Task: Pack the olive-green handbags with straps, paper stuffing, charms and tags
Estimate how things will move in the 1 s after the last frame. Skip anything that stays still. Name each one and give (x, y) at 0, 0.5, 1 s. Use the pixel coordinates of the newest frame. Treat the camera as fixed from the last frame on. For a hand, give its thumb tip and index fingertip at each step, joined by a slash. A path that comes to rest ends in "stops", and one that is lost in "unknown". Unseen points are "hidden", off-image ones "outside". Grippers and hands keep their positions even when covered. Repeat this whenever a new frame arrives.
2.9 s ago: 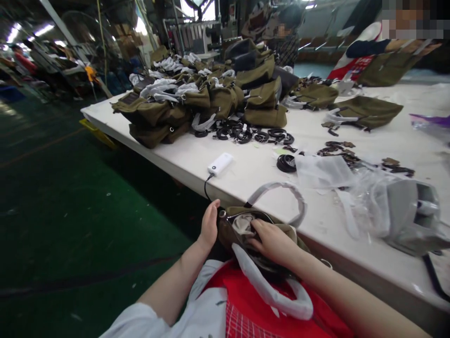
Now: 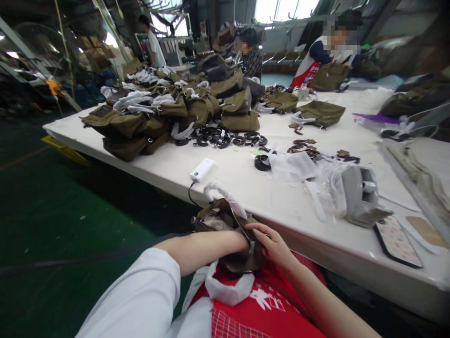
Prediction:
olive-green handbag with wrapped handles: (232, 239) (231, 239) (244, 224)
right hand: (251, 230)/(245, 231) (262, 229)/(257, 231) (286, 188)/(272, 192)

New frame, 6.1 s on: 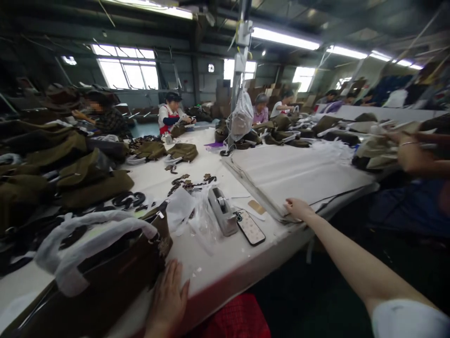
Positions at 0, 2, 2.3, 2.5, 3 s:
large sheet of stuffing paper: (299, 177) hidden (296, 255) outside outside
left hand: (186, 276)/(183, 261) (253, 254)/(229, 227) (251, 249)/(238, 230) (232, 276)/(219, 229) outside/(218, 255)

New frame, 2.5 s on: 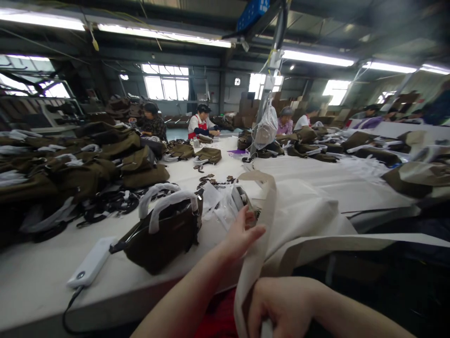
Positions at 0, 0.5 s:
large sheet of stuffing paper: (288, 225) (271, 243)
left hand: (263, 224)/(249, 206) (265, 249)/(253, 214)

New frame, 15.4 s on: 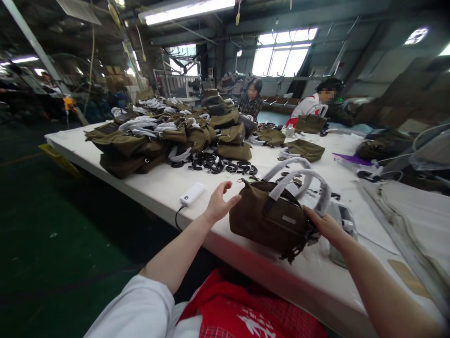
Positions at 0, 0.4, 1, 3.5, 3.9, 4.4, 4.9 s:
olive-green handbag with wrapped handles: (273, 220) (261, 220) (264, 221) (275, 233) (280, 234) (283, 237) (284, 239)
left hand: (242, 197)/(234, 184) (244, 194)/(241, 198) (234, 190)/(231, 193) (233, 193)/(229, 191) (272, 195)/(271, 192) (278, 195)/(264, 203) (291, 213)/(300, 202)
right hand: (302, 207)/(297, 214) (286, 203)/(293, 219) (308, 214)/(309, 212) (335, 232)/(330, 229) (305, 219)/(305, 216) (314, 210)/(311, 228) (302, 220)/(298, 205)

